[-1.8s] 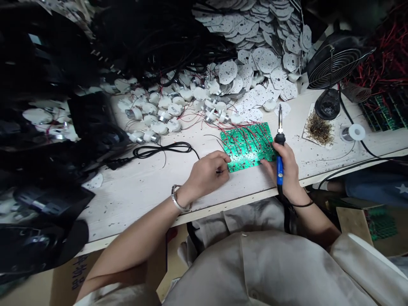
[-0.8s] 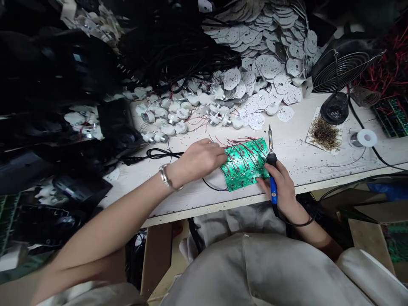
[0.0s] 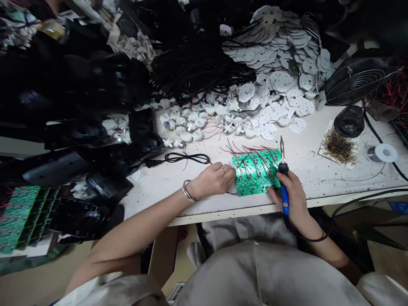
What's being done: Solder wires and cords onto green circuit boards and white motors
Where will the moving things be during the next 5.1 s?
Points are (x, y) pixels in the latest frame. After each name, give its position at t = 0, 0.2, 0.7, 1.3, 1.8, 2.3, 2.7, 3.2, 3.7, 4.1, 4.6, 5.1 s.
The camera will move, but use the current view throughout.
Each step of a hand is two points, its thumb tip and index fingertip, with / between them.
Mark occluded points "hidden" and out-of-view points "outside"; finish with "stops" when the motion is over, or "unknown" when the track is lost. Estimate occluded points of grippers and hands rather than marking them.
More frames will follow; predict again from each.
blue soldering iron: (284, 181) (283, 181) (284, 177) (288, 180) (284, 179) (291, 178) (287, 180) (286, 179) (268, 175) (263, 174) (271, 181) (283, 185)
green circuit board with red wires: (257, 172) (257, 172) (257, 170) (258, 174) (251, 174) (255, 173) (256, 174) (257, 173) (258, 175) (258, 175) (258, 170) (263, 163)
black power cord: (186, 157) (186, 157) (197, 155) (200, 166) (171, 169) stops
black power cord: hidden hidden hidden hidden hidden hidden (187, 158) (180, 160) (187, 167) (185, 169) stops
left hand: (233, 175)/(229, 177) (234, 176)/(230, 177) (201, 139)/(196, 134) (204, 141)/(200, 133) unknown
right hand: (270, 187)/(276, 173) (270, 187)/(276, 173) (269, 185)/(277, 171) (271, 186)/(281, 172) (276, 184)/(284, 171) (281, 182)/(287, 169) (274, 185)/(281, 173) (275, 183)/(281, 172) (254, 178)/(253, 175) (253, 174)/(251, 176) (258, 192)/(261, 182) (272, 200)/(270, 182)

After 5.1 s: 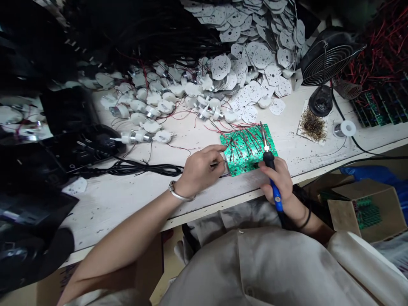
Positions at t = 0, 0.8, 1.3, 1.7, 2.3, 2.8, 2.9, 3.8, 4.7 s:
blue soldering iron: (271, 170) (261, 190) (258, 190) (262, 191) (264, 190) (263, 190) (265, 191) (269, 190) (266, 188)
right hand: (261, 186)/(258, 169) (254, 184)/(253, 180) (250, 185)/(249, 183) (256, 186)/(254, 182) (257, 185)/(256, 181) (257, 186)/(256, 183) (258, 186)/(257, 183) (263, 186)/(261, 183) (259, 181)/(258, 181)

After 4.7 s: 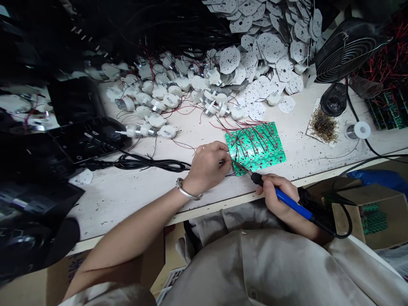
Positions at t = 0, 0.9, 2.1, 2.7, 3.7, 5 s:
blue soldering iron: (272, 189) (294, 168) (298, 164) (293, 164) (300, 165) (253, 163)
black power cord: hidden hidden hidden outside (150, 142) (152, 152)
left hand: (226, 161)/(230, 166) (223, 160)/(227, 166) (222, 163)/(227, 166) (171, 20)/(162, 13) (212, 140)/(211, 130) (233, 164)/(237, 162)
right hand: (264, 182)/(264, 181) (290, 168)/(290, 158) (291, 164)/(290, 158) (285, 163)/(283, 157) (292, 161)/(290, 156) (240, 160)/(242, 159)

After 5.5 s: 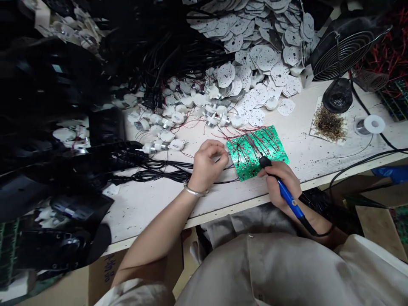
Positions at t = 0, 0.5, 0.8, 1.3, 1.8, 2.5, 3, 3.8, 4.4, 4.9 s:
blue soldering iron: (276, 178) (272, 175) (272, 175) (269, 175) (264, 172) (267, 170) (269, 172) (269, 172) (264, 176) (263, 177)
right hand: (268, 178)/(265, 171) (263, 174)/(260, 168) (265, 174)/(260, 168) (262, 169)/(255, 167) (256, 167)/(251, 165) (259, 164)/(255, 163) (262, 166)/(257, 165) (261, 166)/(256, 167) (256, 171)/(252, 170) (256, 172)/(251, 171)

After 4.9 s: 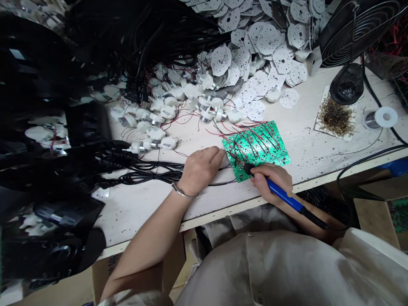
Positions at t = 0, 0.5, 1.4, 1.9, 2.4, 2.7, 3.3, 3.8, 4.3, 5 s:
blue soldering iron: (264, 180) (265, 185) (269, 182) (275, 181) (295, 160) (295, 164) (293, 164) (297, 161) (295, 161) (294, 164)
green circuit board with red wires: (256, 150) (256, 150) (256, 150) (256, 150) (259, 152) (262, 156) (263, 158) (267, 157) (266, 154) (260, 161)
black power cord: (158, 164) (158, 166) (158, 166) (157, 167) (162, 173) stops
left hand: (222, 156)/(223, 154) (220, 157)/(223, 156) (220, 157)/(222, 155) (221, 157)/(223, 155) (242, 161)/(242, 154) (241, 154)/(239, 149) (243, 151)/(235, 158) (242, 149)/(235, 153) (249, 141)/(248, 139) (238, 168)/(238, 158)
right hand: (256, 174)/(251, 173) (257, 179)/(251, 176) (261, 177)/(256, 173) (268, 179)/(266, 173) (285, 161)/(289, 148) (285, 164)/(289, 152) (284, 163)/(283, 152) (286, 159)/(289, 149) (285, 159)/(288, 149) (284, 161)/(285, 151)

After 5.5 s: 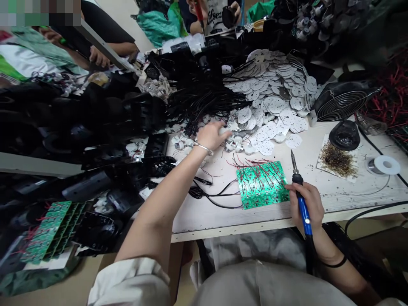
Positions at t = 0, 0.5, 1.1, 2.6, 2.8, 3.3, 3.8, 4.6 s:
blue soldering iron: (300, 196) (302, 197) (308, 198) (274, 201) (277, 200) (276, 206) (274, 206) (271, 212)
black power cord: hidden (192, 102) (200, 162) (206, 163) (207, 164) (206, 166) stops
left hand: (228, 132)/(222, 125) (204, 109)/(201, 106) (200, 174)/(202, 169) (255, 200)/(260, 194) (257, 200)/(261, 198) (260, 205)/(258, 207) (261, 206)/(258, 207) (256, 212)/(254, 215)
right hand: (291, 195)/(295, 185) (292, 194)/(297, 184) (296, 194)/(300, 185) (265, 199)/(264, 198) (264, 198)/(264, 197) (267, 204)/(261, 202) (264, 204)/(260, 204) (262, 203)/(267, 202)

